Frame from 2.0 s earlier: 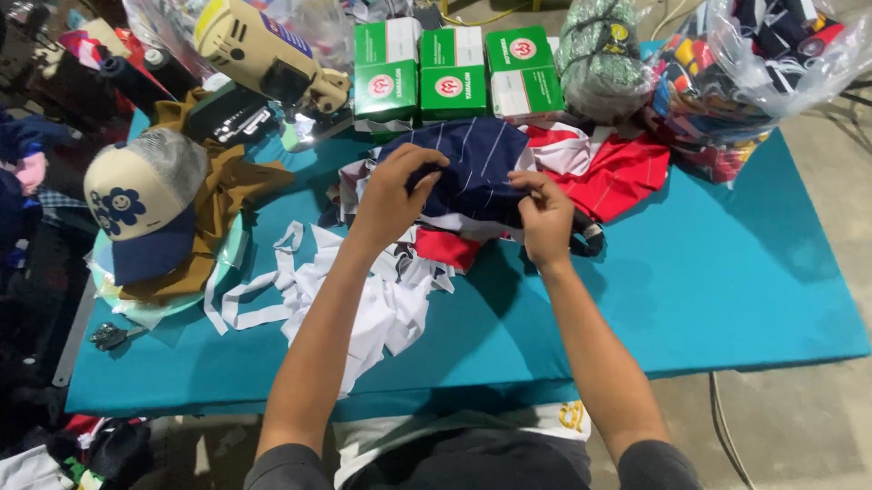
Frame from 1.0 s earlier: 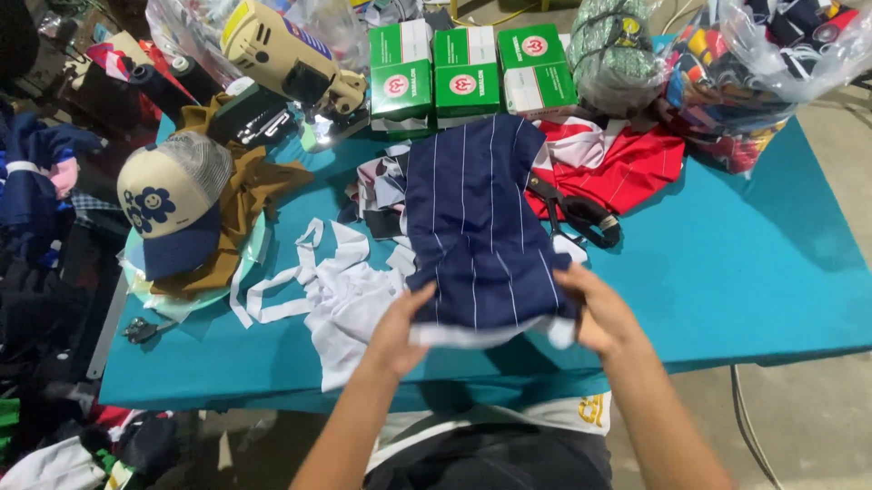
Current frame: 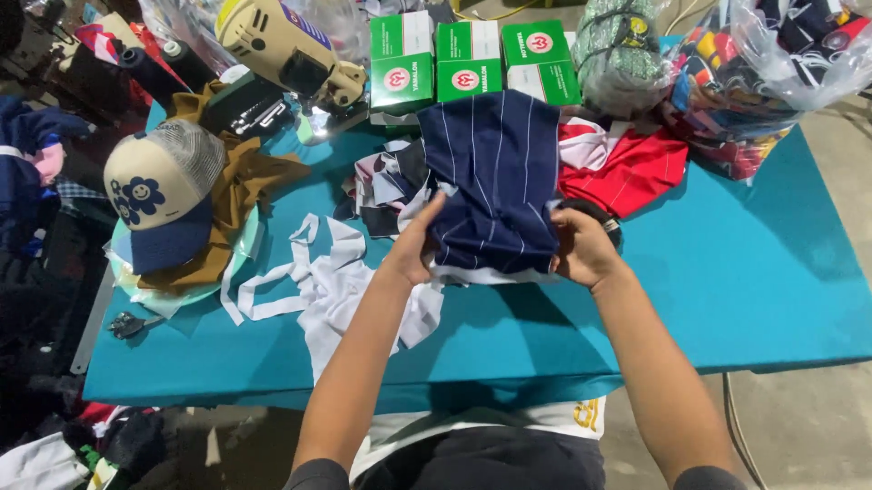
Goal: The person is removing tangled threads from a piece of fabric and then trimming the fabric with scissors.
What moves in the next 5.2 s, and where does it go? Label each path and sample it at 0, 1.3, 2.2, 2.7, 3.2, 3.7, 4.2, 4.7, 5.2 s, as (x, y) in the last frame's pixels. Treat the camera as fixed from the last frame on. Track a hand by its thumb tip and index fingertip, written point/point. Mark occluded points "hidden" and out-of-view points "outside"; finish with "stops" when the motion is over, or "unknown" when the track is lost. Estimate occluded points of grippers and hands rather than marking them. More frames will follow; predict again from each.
navy pinstriped fabric: (493, 184) (469, 129) (480, 135) (489, 134) (488, 135) (487, 135) (477, 104) (476, 112) (473, 111)
large black tailor's scissors: (591, 215) (591, 215) (591, 215) (562, 238) (583, 252) (611, 357) (525, 287) (528, 296) (516, 308)
left hand: (442, 190)/(461, 213) (449, 186)/(455, 186) (433, 163)/(448, 153) (460, 189)/(460, 185) (464, 203)/(459, 187) (473, 184)/(470, 180) (468, 132)/(446, 150) (463, 180)/(438, 190) (468, 185)/(437, 176)
right hand: (551, 220)/(548, 226) (496, 162)/(516, 150) (537, 159)/(546, 157) (563, 247)/(582, 226) (568, 254)/(595, 252) (654, 386)/(642, 374) (519, 367)/(517, 332) (567, 358)/(534, 341) (561, 358)/(519, 359)

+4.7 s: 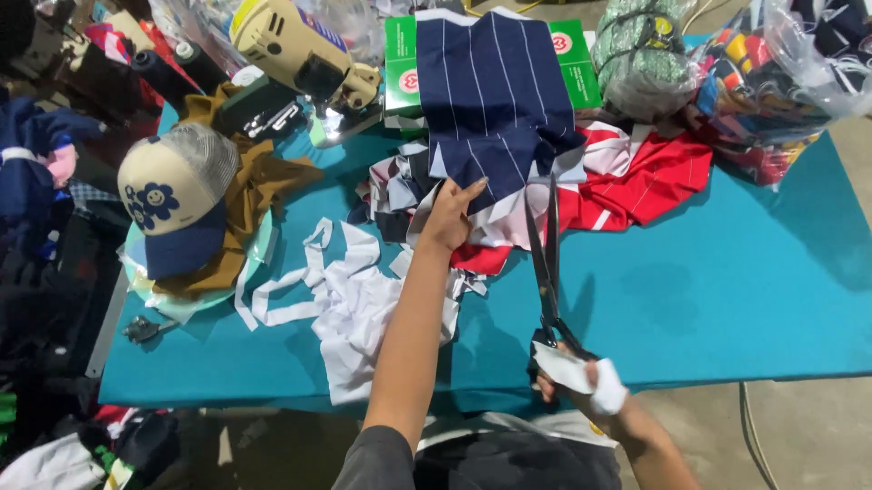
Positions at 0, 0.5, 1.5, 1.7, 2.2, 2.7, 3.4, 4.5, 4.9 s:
navy pinstriped fabric: (497, 112) (495, 111) (487, 101) (490, 98) (488, 91) (490, 93) (492, 99) stops
large black tailor's scissors: (549, 302) (536, 315) (507, 256) (510, 234) (511, 216) (515, 218) (503, 231) stops
left hand: (483, 181)/(456, 191) (489, 187)/(455, 176) (484, 165)/(462, 140) (480, 137)/(479, 133) (492, 131)/(495, 135) (492, 136)/(492, 131) (478, 131)/(485, 149) (474, 124)/(479, 132) (443, 123)/(451, 128)
right hand: (589, 367)/(553, 347) (584, 367)/(537, 365) (521, 326)/(515, 306) (512, 306)/(514, 282) (512, 279)/(515, 277) (516, 281)/(511, 273) (518, 288)/(492, 293) (516, 292)/(492, 302) (523, 294)/(495, 301)

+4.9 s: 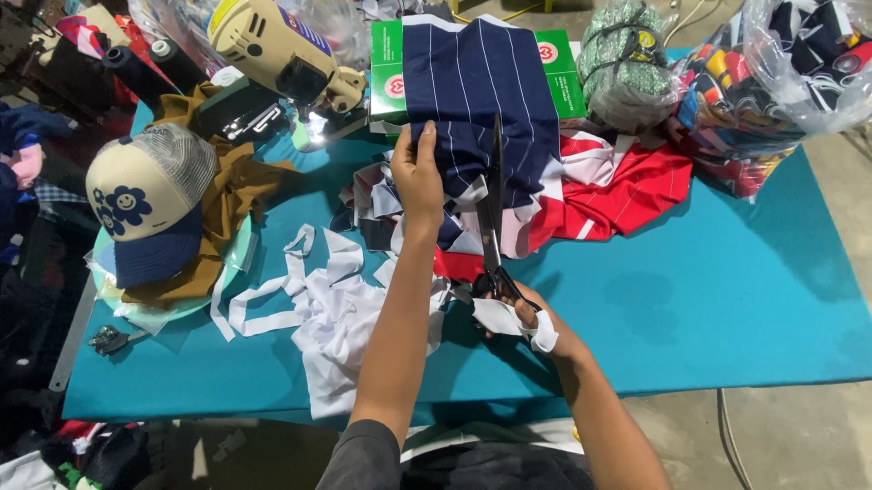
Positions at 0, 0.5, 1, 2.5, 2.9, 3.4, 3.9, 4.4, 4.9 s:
navy pinstriped fabric: (484, 109) (478, 111) (478, 104) (466, 99) stops
left hand: (428, 131)/(436, 136) (416, 140)/(402, 129) (434, 142)/(418, 117) (409, 139)/(398, 116) (415, 137)/(407, 114) (413, 134)/(410, 114) (410, 134)/(410, 116) (427, 132)/(427, 111) (427, 136)/(421, 111)
right hand: (509, 305)/(479, 311) (501, 314)/(472, 321) (495, 317)/(490, 310) (486, 323)/(488, 310) (486, 327)/(485, 313) (482, 319)/(489, 307) (481, 315)/(491, 309) stops

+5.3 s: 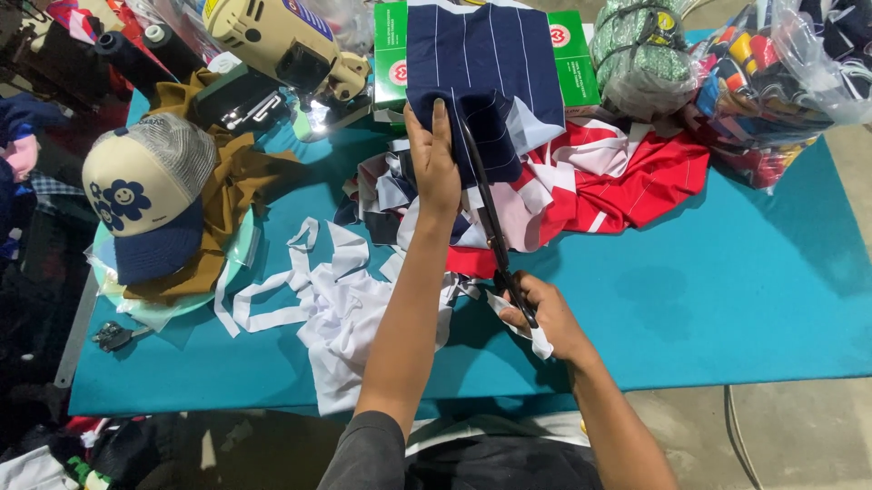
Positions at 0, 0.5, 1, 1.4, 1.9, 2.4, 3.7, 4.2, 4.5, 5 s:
navy pinstriped fabric: (484, 88) (483, 88) (483, 89) (483, 89) (470, 94) (494, 102) (513, 170) (512, 219) (516, 188) (510, 142)
large black tailor's scissors: (496, 237) (496, 236) (495, 237) (496, 237) (559, 284) (613, 317) stops
left hand: (439, 134)/(432, 104) (437, 132)/(430, 103) (435, 134)/(428, 105) (434, 133)/(427, 104) (396, 105)/(365, 103) (540, 174)/(525, 122) (470, 279)/(460, 290) (473, 321)/(467, 312) (474, 243)/(472, 243) (476, 180)/(476, 178)
right hand: (490, 308)/(508, 306) (492, 305)/(506, 304) (493, 302)/(505, 305) (494, 304)/(506, 306) (583, 344)/(603, 308) (522, 221)/(546, 162) (560, 274)/(556, 282) (581, 329)/(574, 342) (572, 228)/(565, 238) (569, 176)/(566, 178)

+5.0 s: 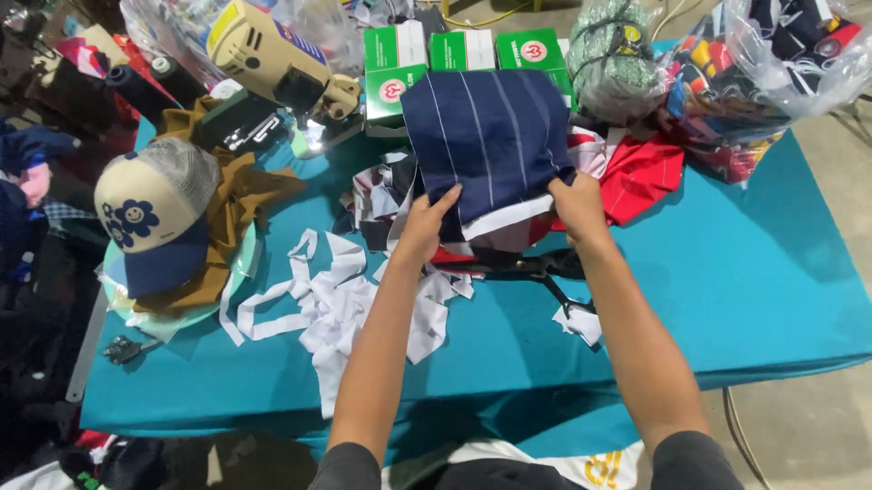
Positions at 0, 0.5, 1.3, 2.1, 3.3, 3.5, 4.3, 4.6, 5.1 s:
navy pinstriped fabric: (490, 150) (478, 145) (476, 149) (472, 153) (478, 145) stops
large black tailor's scissors: (534, 268) (534, 268) (528, 266) (528, 263) (543, 295) (534, 293) (496, 244) (498, 234) (498, 235)
left hand: (461, 185)/(461, 184) (447, 187)/(452, 188) (441, 185)/(451, 191) (426, 178)/(436, 182) (456, 171)/(463, 151) (454, 173)/(463, 161) (470, 174)/(470, 191) (481, 174)/(481, 188) (465, 178)/(474, 201)
right hand: (548, 179)/(546, 181) (531, 189)/(534, 193) (581, 312)/(571, 282) (579, 307)/(578, 265) (580, 362)/(545, 328) (563, 357)/(536, 327) (494, 309)/(492, 285) (494, 298)/(498, 290) (487, 300)/(495, 290)

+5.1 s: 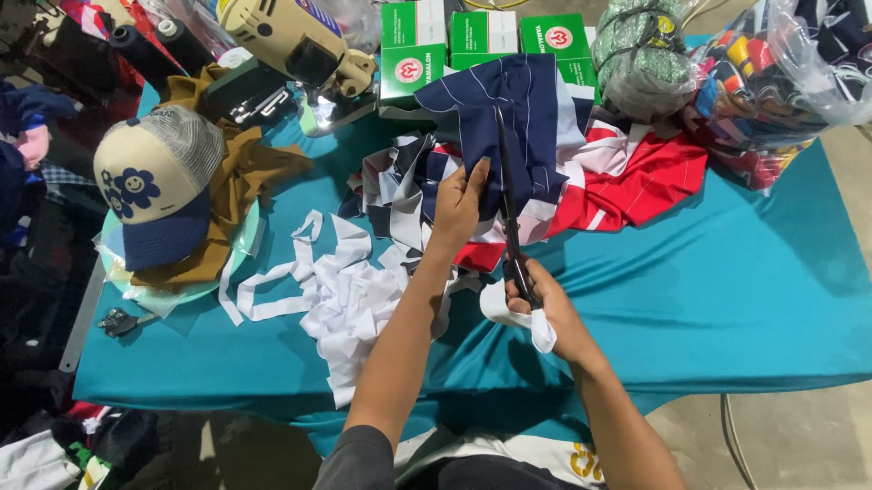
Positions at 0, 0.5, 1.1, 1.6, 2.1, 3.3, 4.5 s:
large black tailor's scissors: (512, 229) (503, 244) (504, 259) (497, 266) stops
left hand: (482, 166)/(490, 192) (474, 163)/(483, 166) (460, 160)/(473, 161) (457, 157)/(472, 159) (456, 161)/(472, 160) (450, 169)/(468, 161) (450, 169)/(469, 160)
right hand: (498, 296)/(505, 285) (496, 298)/(491, 302) (493, 318)/(487, 303) (480, 336)/(486, 297) (478, 331)/(488, 287) (478, 327)/(486, 288) (477, 323)/(489, 291)

